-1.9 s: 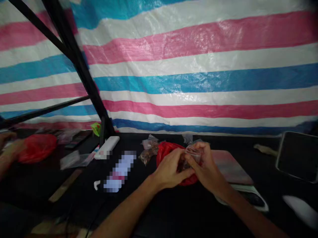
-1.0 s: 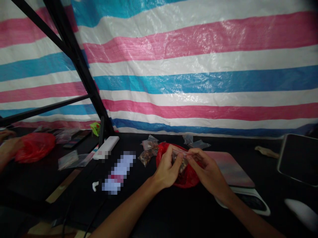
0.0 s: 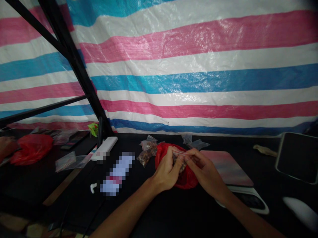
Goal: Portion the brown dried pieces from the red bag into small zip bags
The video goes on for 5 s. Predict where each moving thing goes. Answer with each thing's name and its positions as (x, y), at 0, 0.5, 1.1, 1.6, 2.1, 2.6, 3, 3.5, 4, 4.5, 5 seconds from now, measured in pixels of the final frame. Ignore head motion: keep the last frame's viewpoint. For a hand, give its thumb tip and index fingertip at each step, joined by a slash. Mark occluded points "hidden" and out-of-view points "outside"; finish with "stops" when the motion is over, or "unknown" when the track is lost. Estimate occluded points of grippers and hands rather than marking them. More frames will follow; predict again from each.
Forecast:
small filled zip bag: (180, 161) (182, 162) (186, 164) (179, 163) (157, 141) (154, 145) (154, 149) stops
small clear zip bag: (199, 144) (199, 144) (199, 144) (199, 144) (199, 144) (199, 144) (199, 144) (199, 144) (193, 144) (177, 145) (162, 146)
left hand: (182, 156)/(182, 156) (181, 155)/(184, 158) (184, 157)/(186, 161) (177, 152)/(176, 157) (151, 136)/(152, 137) (150, 139)/(151, 141) (145, 141)/(147, 136) (149, 141)/(153, 141) (171, 153)/(174, 154) (185, 160)/(179, 137) (164, 149)/(167, 138)
right hand: (185, 157)/(184, 159) (185, 158)/(186, 160) (186, 157)/(186, 160) (184, 159)/(181, 157) (185, 165)/(181, 165) (195, 161)/(190, 163) (193, 159)/(188, 163) (206, 148)/(202, 146) (194, 148)/(192, 143) (183, 145)/(186, 147) (184, 164)/(179, 162)

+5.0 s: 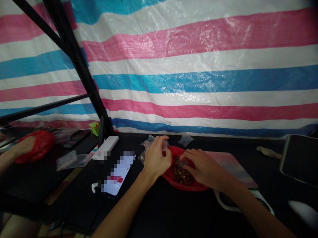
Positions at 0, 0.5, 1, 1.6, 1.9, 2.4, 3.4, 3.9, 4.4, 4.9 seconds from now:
small clear zip bag: (164, 147) (169, 152) (174, 158) (173, 150) (175, 157) (177, 158) (172, 153) (170, 153) (170, 154) (166, 150)
red plastic bag: (185, 170) (188, 172) (191, 172) (191, 172) (191, 172) (191, 172) (191, 172) (188, 168) (189, 172) (187, 169)
small clear plastic cup: (183, 162) (193, 168) (188, 166) (188, 150) (185, 154) (184, 154) (192, 160) (194, 151) (189, 164) (187, 167)
left hand: (166, 149)/(169, 138) (182, 191)/(183, 169) (185, 169)/(186, 157) (174, 154)/(175, 139) (179, 161)/(181, 146) (185, 163)/(183, 155) (172, 161)/(173, 155) (177, 163)/(177, 159) (178, 163)/(178, 164) (180, 155)/(177, 158)
right hand: (187, 165)/(181, 162) (202, 171)/(190, 174) (188, 170)/(184, 167) (188, 155)/(186, 147) (186, 159)/(181, 151) (184, 160)/(176, 151) (196, 160)/(188, 161) (197, 153)/(187, 153) (194, 166)/(186, 162) (192, 172)/(182, 167)

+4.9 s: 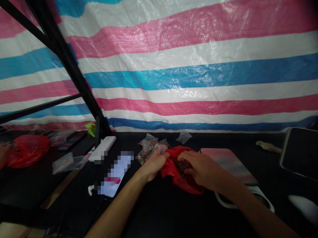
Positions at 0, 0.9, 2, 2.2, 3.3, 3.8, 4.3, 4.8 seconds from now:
small clear zip bag: (162, 149) (166, 149) (172, 158) (172, 158) (159, 146) (156, 158) (157, 151) (176, 164)
red plastic bag: (183, 169) (188, 175) (188, 175) (188, 175) (192, 159) (192, 160) (191, 166) (190, 163)
small clear plastic cup: (184, 166) (186, 151) (176, 155) (177, 154) (171, 166) (166, 176) (183, 145) (194, 165)
left hand: (177, 154)/(174, 157) (173, 149)/(171, 147) (186, 164)/(183, 154) (186, 164)/(182, 156) (167, 151)/(163, 147) (164, 166)/(164, 168) (167, 156)/(164, 155) (186, 175)/(183, 162)
right hand: (190, 169)/(179, 166) (186, 153)/(185, 147) (180, 158)/(171, 149) (181, 154)/(175, 148) (180, 165)/(171, 165) (172, 181)/(164, 176) (191, 151)/(181, 140) (210, 167)/(192, 165)

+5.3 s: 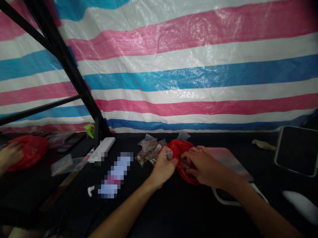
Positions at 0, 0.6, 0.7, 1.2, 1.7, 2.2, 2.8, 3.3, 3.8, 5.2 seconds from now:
small clear zip bag: (168, 154) (168, 152) (170, 153) (175, 160) (174, 157) (173, 159) (165, 153) (172, 155) (168, 153) (166, 154)
red plastic bag: (183, 161) (185, 159) (185, 159) (185, 159) (185, 159) (185, 159) (183, 159) (183, 158) (183, 158) (180, 155)
small clear plastic cup: (186, 163) (185, 150) (184, 149) (179, 155) (180, 151) (192, 154) (184, 160) (178, 151) (184, 148) (184, 159)
left hand: (177, 161)/(176, 153) (173, 152)/(171, 149) (177, 156)/(174, 150) (183, 161)/(181, 151) (182, 158)/(177, 155) (178, 165)/(174, 156) (174, 155)/(172, 150) (178, 156)/(175, 152) (174, 153)/(170, 152) (177, 158)/(170, 150)
right hand: (191, 169)/(184, 163) (192, 154)/(186, 150) (191, 153)/(185, 148) (184, 157)/(173, 158) (188, 153)/(177, 149) (202, 157)/(189, 154) (191, 163)/(182, 159) (184, 154)/(175, 147) (190, 149)/(180, 144) (187, 163)/(181, 159)

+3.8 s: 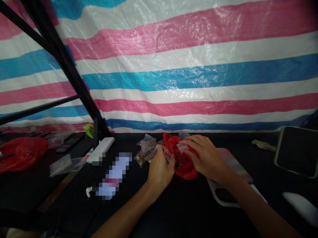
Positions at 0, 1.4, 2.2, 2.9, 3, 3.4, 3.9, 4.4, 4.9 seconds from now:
small clear zip bag: (166, 154) (164, 155) (169, 157) (166, 154) (164, 153) (164, 153) (160, 152) (164, 155) (164, 154)
red plastic bag: (181, 158) (179, 156) (182, 158) (183, 159) (180, 155) (176, 153) (175, 149) (175, 151) (177, 155)
small clear plastic cup: (182, 148) (182, 160) (175, 153) (185, 150) (182, 149) (178, 149) (188, 152) (185, 154) (184, 156)
left hand: (173, 154)/(169, 153) (175, 159)/(169, 151) (179, 156)/(176, 153) (171, 158)/(168, 153) (168, 157)/(166, 152) (169, 158)/(167, 152) (163, 156)/(162, 151) (164, 157)/(165, 152) (171, 160)/(168, 154)
right hand: (189, 150)/(179, 144) (185, 163)/(180, 160) (184, 155)/(171, 149) (190, 152)/(184, 146) (188, 153)/(180, 146) (183, 152)/(175, 146) (196, 156)/(184, 153) (193, 158)/(184, 155) (189, 158)/(181, 154)

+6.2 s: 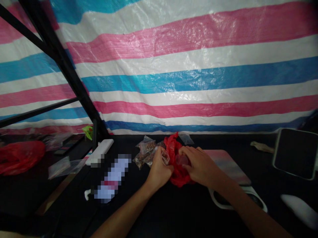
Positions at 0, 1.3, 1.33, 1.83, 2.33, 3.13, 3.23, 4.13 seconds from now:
small clear zip bag: (165, 157) (164, 156) (164, 156) (168, 161) (174, 157) (183, 150) (196, 151) (221, 161)
red plastic bag: (177, 161) (179, 159) (179, 159) (182, 168) stops
small clear plastic cup: (182, 160) (183, 150) (183, 149) (171, 157) (181, 152) (184, 165) stops
left hand: (172, 167)/(169, 156) (170, 164)/(168, 155) (172, 163)/(168, 155) (178, 160)/(175, 157) unknown
right hand: (187, 163)/(182, 159) (188, 153)/(181, 148) (187, 152)/(180, 147) (180, 160)/(169, 154) (184, 153)/(179, 148) (184, 156)/(179, 145) (197, 155)/(190, 146) (223, 151)/(216, 145)

